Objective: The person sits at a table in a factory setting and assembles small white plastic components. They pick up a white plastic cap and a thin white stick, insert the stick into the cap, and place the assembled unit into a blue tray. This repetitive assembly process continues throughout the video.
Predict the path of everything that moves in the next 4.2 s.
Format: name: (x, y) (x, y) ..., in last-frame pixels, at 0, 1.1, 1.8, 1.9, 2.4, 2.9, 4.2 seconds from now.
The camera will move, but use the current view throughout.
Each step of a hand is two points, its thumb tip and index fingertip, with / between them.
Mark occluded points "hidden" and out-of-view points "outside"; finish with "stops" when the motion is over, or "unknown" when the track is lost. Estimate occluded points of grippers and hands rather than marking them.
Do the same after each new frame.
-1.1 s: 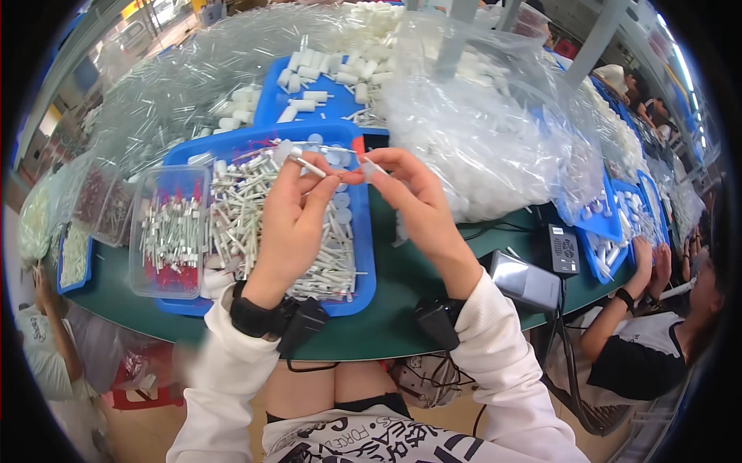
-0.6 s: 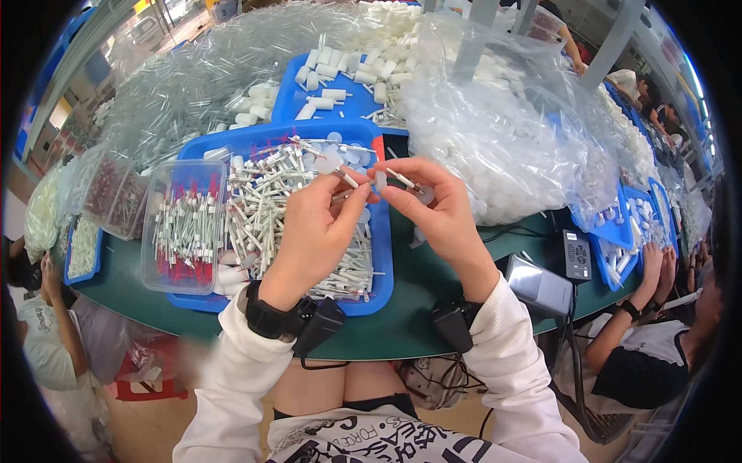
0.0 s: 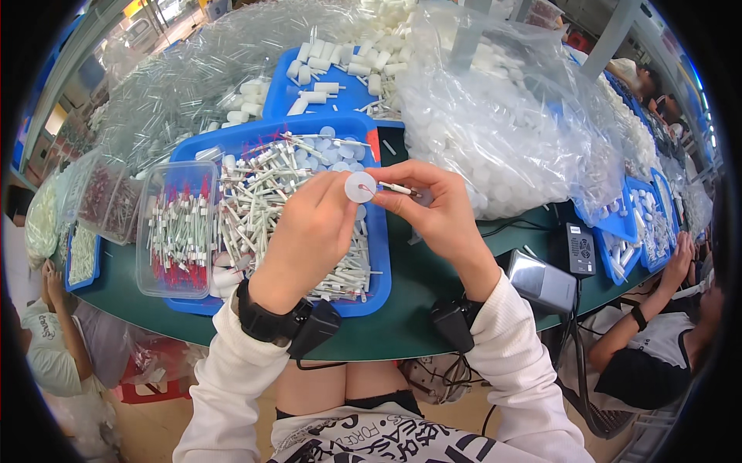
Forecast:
thin white stick with red tip: (363, 188) (410, 178) hidden hidden hidden hidden hidden
round white plastic cap: (361, 186) (414, 167) hidden hidden hidden hidden hidden
white stick with fitted cap: (399, 189) (430, 202) (609, 203) (633, 202) hidden hidden hidden
left hand: (354, 191)/(362, 179) (396, 221)/(402, 205) (550, 235)/(538, 177) (515, 233)/(499, 175) (320, 176)/(319, 163) (322, 187)/(320, 177) (299, 159)/(321, 151)
right hand: (379, 196)/(373, 176) (406, 226)/(411, 199) (621, 194)/(597, 188) (642, 189)/(628, 183) (633, 189)/(628, 180) (633, 201)/(636, 195) (362, 175)/(373, 147)

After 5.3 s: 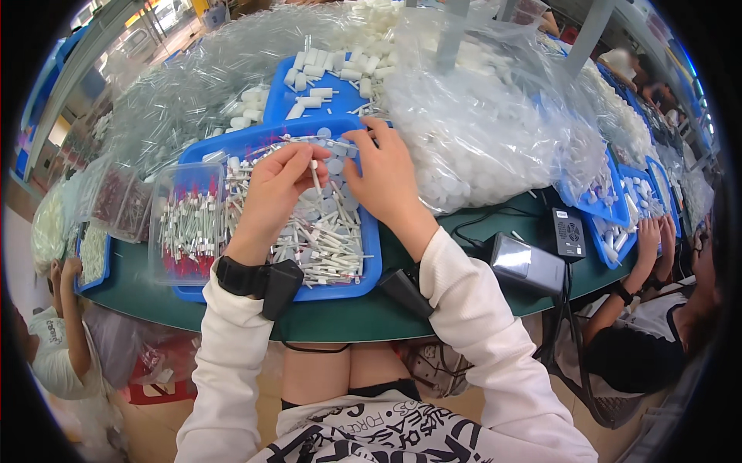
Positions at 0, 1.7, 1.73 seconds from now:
left hand: (307, 147)/(325, 154) (334, 171)/(339, 169) (334, 170)/(339, 169)

